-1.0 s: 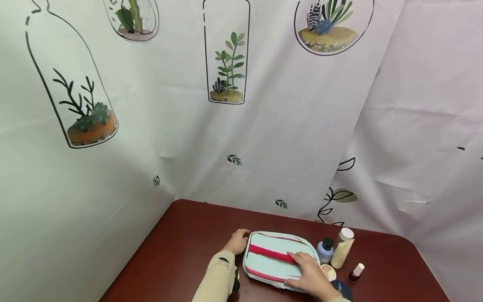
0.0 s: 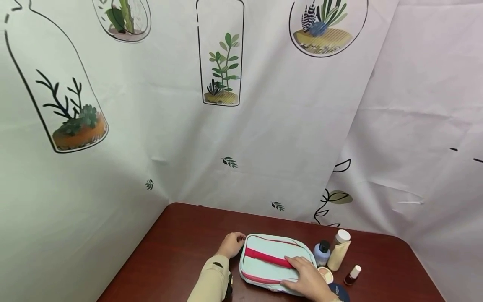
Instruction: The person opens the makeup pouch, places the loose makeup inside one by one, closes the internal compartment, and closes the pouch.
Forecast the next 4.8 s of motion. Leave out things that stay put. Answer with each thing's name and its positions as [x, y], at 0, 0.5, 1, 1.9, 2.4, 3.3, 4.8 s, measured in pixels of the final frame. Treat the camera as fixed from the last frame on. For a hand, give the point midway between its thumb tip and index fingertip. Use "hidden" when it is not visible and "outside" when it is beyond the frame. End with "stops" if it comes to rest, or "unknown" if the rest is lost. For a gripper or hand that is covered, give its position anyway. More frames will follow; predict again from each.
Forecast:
left hand: [242, 243] [239, 250] [236, 257] [232, 265] [231, 276] [245, 287] [240, 266]
right hand: [279, 274] [279, 274] [280, 274] [282, 271] [281, 268] [281, 271] [288, 297]

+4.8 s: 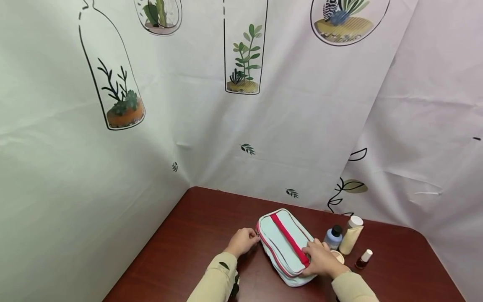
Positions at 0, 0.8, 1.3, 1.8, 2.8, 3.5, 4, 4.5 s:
light blue makeup pouch with red trim: [288, 247] [287, 244] [289, 241] [288, 239] [288, 239] [285, 235] stops
left hand: [255, 243] [260, 245] [262, 246] [261, 248] [261, 265] [260, 258] [264, 265] [261, 264]
right hand: [299, 273] [293, 266] [288, 261] [286, 257] [302, 264] [298, 259] [286, 260] [295, 254]

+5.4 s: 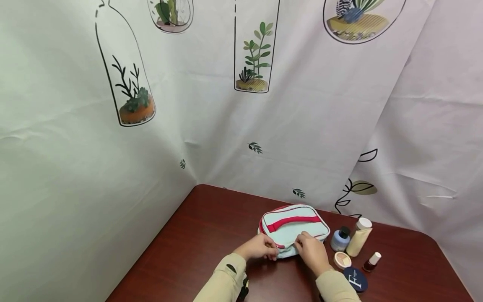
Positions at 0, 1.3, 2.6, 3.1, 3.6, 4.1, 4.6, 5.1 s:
light blue makeup pouch with red trim: [293, 230] [295, 244] [291, 239] [293, 242] [294, 248] [292, 250] [295, 244] [297, 244]
left hand: [276, 258] [267, 237] [264, 228] [256, 239] [259, 238] [256, 216] [263, 208] [266, 205]
right hand: [294, 248] [319, 254] [320, 252] [323, 245] [320, 255] [325, 233] [331, 226] [353, 216]

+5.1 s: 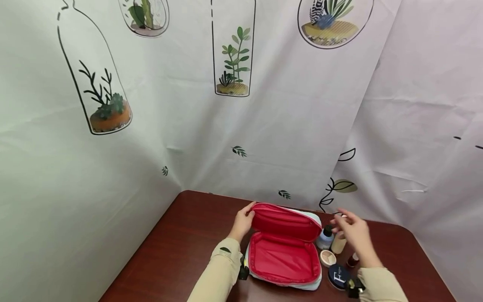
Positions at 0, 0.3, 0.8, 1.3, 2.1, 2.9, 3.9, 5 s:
dark red nail polish with white cap: [352, 261] [352, 261] [355, 257] [374, 230] [281, 215] [274, 217] [256, 227] [256, 228]
right hand: [336, 215] [366, 231] [356, 255] [376, 224] [283, 219] [276, 218] [260, 228] [330, 255]

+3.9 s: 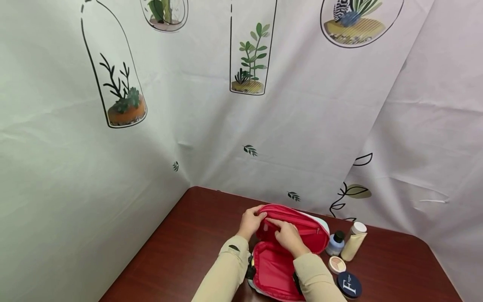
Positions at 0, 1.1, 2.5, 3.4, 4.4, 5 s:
small round cream makeup jar: [337, 265] [337, 264] [330, 247] [282, 220] [278, 230] [277, 235]
right hand: [269, 229] [340, 262] [328, 252] [278, 221] [279, 234] [279, 235]

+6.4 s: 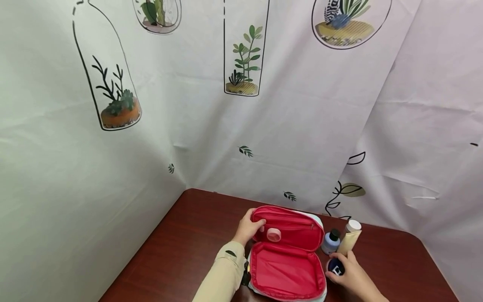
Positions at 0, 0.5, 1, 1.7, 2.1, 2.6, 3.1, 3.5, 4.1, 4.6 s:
round navy compact with white letter: [337, 268] [314, 236] [282, 219] [288, 223] [293, 229] [295, 236] stops
right hand: [327, 272] [308, 237] [282, 221] [287, 226] [290, 231] [294, 235] [296, 240] [302, 233] [351, 240] [355, 244]

